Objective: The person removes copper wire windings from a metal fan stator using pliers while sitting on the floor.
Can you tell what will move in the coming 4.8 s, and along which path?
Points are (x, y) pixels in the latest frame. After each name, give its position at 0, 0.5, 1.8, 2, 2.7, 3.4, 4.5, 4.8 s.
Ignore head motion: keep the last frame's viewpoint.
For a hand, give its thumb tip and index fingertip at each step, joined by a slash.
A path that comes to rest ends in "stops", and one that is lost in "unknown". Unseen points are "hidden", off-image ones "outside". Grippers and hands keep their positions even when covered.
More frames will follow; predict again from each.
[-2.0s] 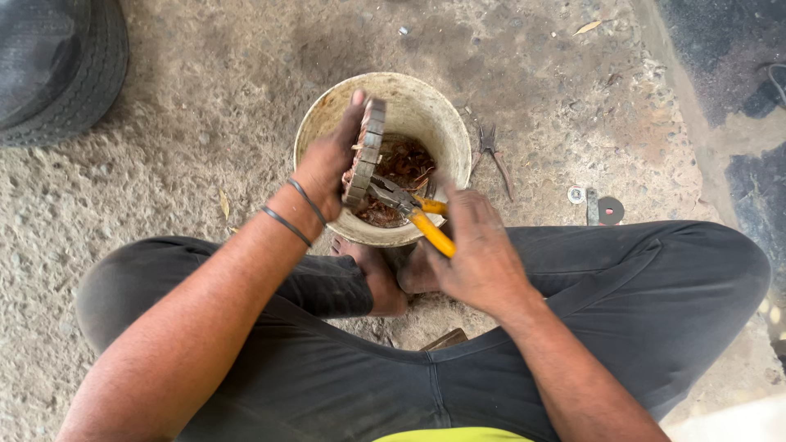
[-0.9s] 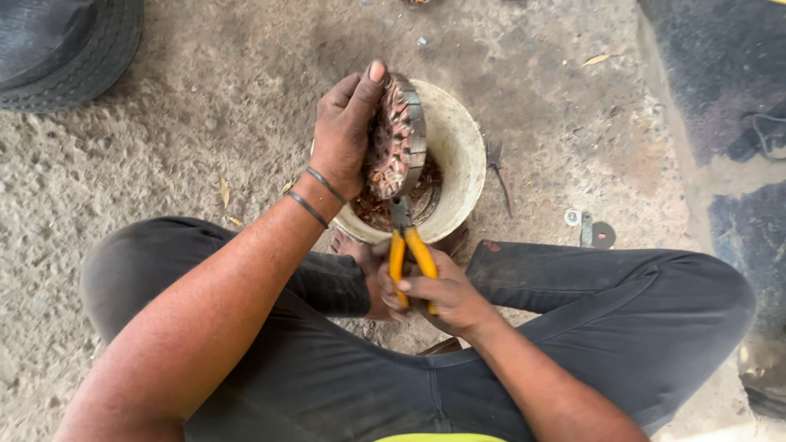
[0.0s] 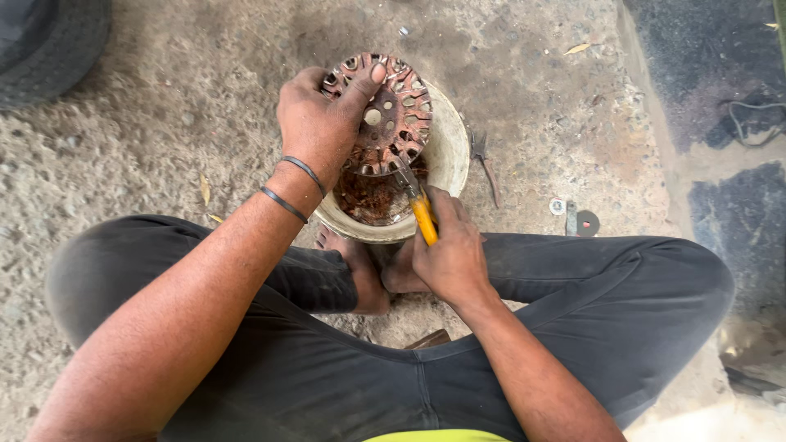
round metal fan stator with copper windings: (375, 114) (379, 135) (384, 138) (393, 136) (365, 116) (355, 134) (362, 119) (291, 62)
yellow-handled pliers: (419, 204) (414, 228) (403, 249) (409, 254) (412, 223) (383, 224) (420, 218) (423, 229)
left hand: (376, 73)/(353, 88) (389, 96)/(363, 88) (374, 94)/(374, 90) (393, 113)/(387, 83) (326, 65)/(357, 89) (327, 75)/(372, 95) (357, 80)/(346, 88) (267, 13)/(261, 33)
right hand: (419, 230)/(428, 188) (399, 262)/(408, 221) (399, 287)/(385, 256) (395, 285)/(384, 263) (393, 261)/(389, 235) (380, 271)/(377, 230) (408, 240)/(412, 245) (418, 259)/(426, 261)

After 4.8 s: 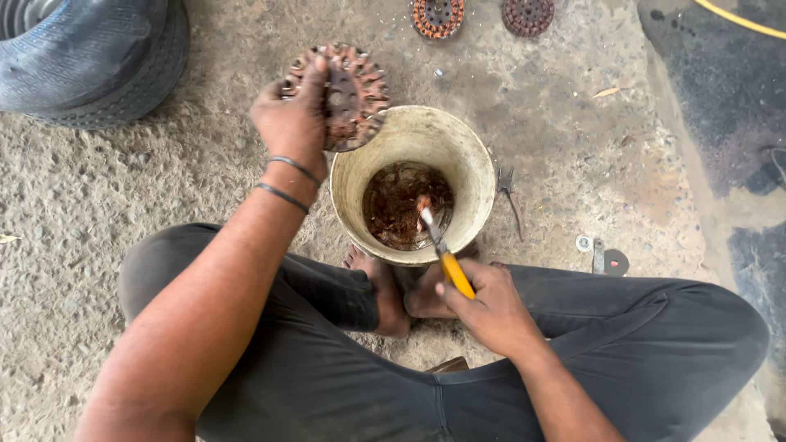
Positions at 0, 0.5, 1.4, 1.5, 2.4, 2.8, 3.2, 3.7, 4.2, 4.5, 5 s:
round metal fan stator with copper windings: (336, 98) (405, 164) (402, 140) (385, 136) (368, 131) (416, 150) (419, 154) (407, 142) (350, 119) (371, 130) (429, 197)
yellow-handled pliers: (447, 255) (443, 247) (420, 228) (423, 226) (443, 241) (436, 236) (430, 237) (422, 227) (455, 246) (442, 256) (475, 230)
left hand: (320, 57)/(313, 73) (414, 136)/(383, 142) (407, 130)/(376, 137) (371, 95)/(350, 118) (363, 93)/(336, 115) (420, 136)/(390, 141) (428, 147)/(397, 151) (401, 130)/(377, 134) (324, 82)/(322, 97) (352, 91)/(348, 107) (415, 158)/(427, 164)
right hand: (441, 285)/(448, 287) (446, 283)/(423, 258) (406, 255)/(408, 264) (412, 247)/(408, 252) (441, 275)/(439, 256) (433, 271)/(434, 260) (427, 267)/(436, 284) (415, 254)/(416, 256) (446, 264)/(435, 266) (454, 300)/(426, 270) (458, 281)/(451, 232)

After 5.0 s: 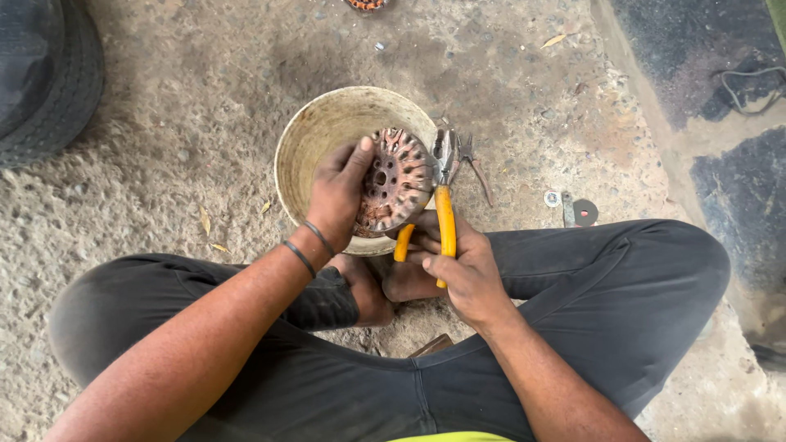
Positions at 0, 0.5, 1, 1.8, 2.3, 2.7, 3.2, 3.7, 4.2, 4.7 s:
round metal fan stator with copper windings: (389, 179) (341, 174) (356, 188) (348, 157) (303, 169) (299, 152) (343, 173) (357, 176) (370, 172) (334, 168)
yellow-handled pliers: (438, 206) (418, 224) (408, 238) (392, 263) (437, 213) (425, 220) (402, 227) (404, 234) (402, 261) (381, 281)
left hand: (367, 142)/(382, 146) (321, 111)/(377, 150) (365, 126)/(379, 170) (291, 75)/(332, 124) (265, 95)/(328, 143) (259, 84)/(331, 137) (339, 111)/(357, 158) (357, 118)/(380, 154) (341, 101)/(363, 139) (309, 93)/(357, 147)
right hand: (430, 261)/(415, 212) (448, 269)/(426, 225) (437, 281)/(421, 242) (406, 304)/(376, 297) (424, 263)/(409, 247) (445, 258)/(434, 220) (422, 269)/(410, 231) (429, 272)/(430, 205) (410, 315)/(392, 285) (401, 348)/(379, 325)

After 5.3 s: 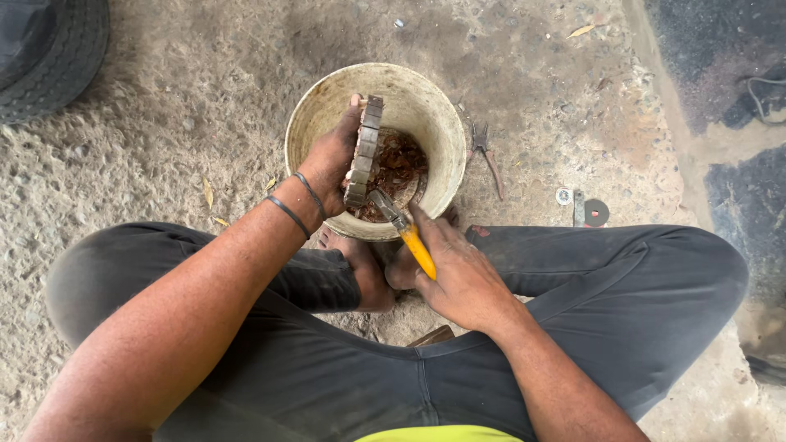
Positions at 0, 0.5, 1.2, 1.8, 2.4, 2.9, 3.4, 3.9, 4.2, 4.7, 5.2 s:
round metal fan stator with copper windings: (364, 151) (372, 166) (355, 141) (383, 170) (353, 140) (348, 139) (393, 133) (410, 91) (382, 54) (386, 86) (382, 110)
yellow-handled pliers: (408, 232) (420, 220) (390, 229) (412, 241) (379, 265) (400, 231) (426, 237) (461, 172) (453, 112) (453, 164) (456, 190)
left hand: (355, 96)/(379, 132) (370, 109)/(389, 147) (355, 91)/(381, 127) (388, 107)/(376, 153) (315, 42)/(378, 108) (296, 48)/(344, 107) (346, 68)/(378, 89) (415, 71)/(378, 61) (385, 23)/(337, 28) (371, 54)/(360, 62) (358, 74)/(356, 79)
right hand: (425, 279)/(421, 204) (437, 271)/(435, 190) (395, 287)/(381, 244) (433, 274)/(427, 211) (421, 347)/(394, 307) (398, 295)/(374, 243) (409, 287)/(404, 253) (474, 198)/(480, 154) (496, 135)/(482, 100) (458, 179)/(476, 176) (449, 216)/(448, 190)

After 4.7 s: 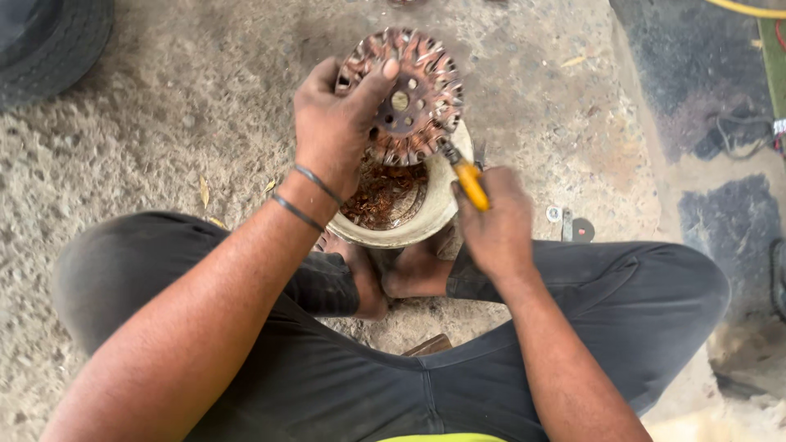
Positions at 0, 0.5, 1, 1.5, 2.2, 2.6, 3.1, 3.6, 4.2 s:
round metal fan stator with copper windings: (400, 98) (393, 121) (378, 91) (388, 93) (326, 97) (342, 108) (375, 135) (379, 122) (375, 141)
yellow-handled pliers: (467, 177) (484, 202) (605, 199) (519, 199) (505, 168) (468, 200) (465, 212) stops
pink-handled wire cutters: (481, 167) (481, 167) (481, 167) (481, 167) (481, 167) (481, 167) (482, 166) (604, 140) (492, 239)
left hand: (390, 67)/(376, 74) (374, 85)/(370, 89) (369, 89)/(333, 105) (378, 104)/(341, 100) (306, 78)/(276, 67) (332, 79)/(314, 83) (340, 88)/(345, 110) (361, 79)/(355, 95) (361, 113)/(340, 129)
right hand: (458, 192)/(475, 190) (449, 227)/(448, 202) (440, 261)/(396, 249) (426, 260)/(370, 261) (468, 200)/(469, 208) (438, 208)/(443, 208) (478, 180)/(493, 177) (567, 135)/(565, 112) (428, 220)/(414, 229)

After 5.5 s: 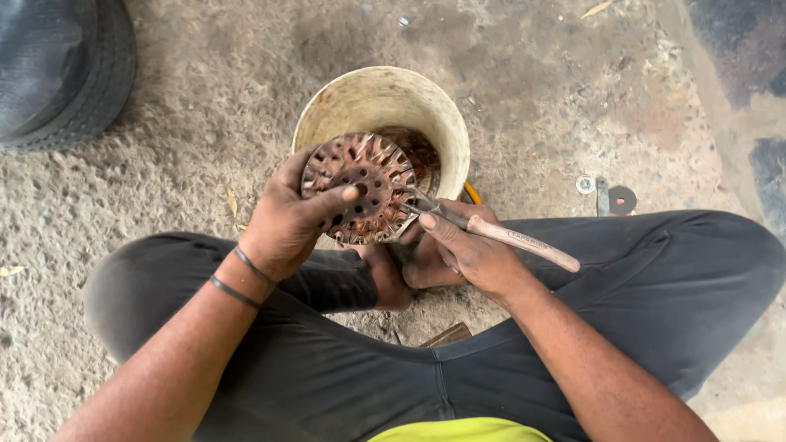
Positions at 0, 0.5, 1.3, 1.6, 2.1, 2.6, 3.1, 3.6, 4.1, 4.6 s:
round metal fan stator with copper windings: (357, 188) (350, 186) (357, 188) (362, 193) (367, 188) (364, 182) (370, 186) (419, 144) (442, 134) (398, 173)
pink-handled wire cutters: (481, 228) (470, 232) (463, 252) (451, 252) (479, 233) (485, 225) (476, 223) (418, 208) (458, 201) (499, 194)
left hand: (351, 191)/(342, 146) (342, 175)/(338, 152) (351, 167)/(346, 154) (372, 184)/(352, 176) (361, 168)/(357, 161) (359, 164)/(352, 158) (366, 168)/(363, 155) (431, 138)/(413, 112) (461, 155)/(447, 101) (401, 180)/(373, 143)
right hand: (423, 219)/(412, 226) (401, 225)/(405, 202) (398, 224)/(418, 232) (401, 235)/(408, 243) (421, 225)/(427, 244) (432, 223)/(427, 227) (421, 219)/(425, 246) (423, 172)/(420, 156) (394, 128)/(396, 124) (468, 190)/(468, 188)

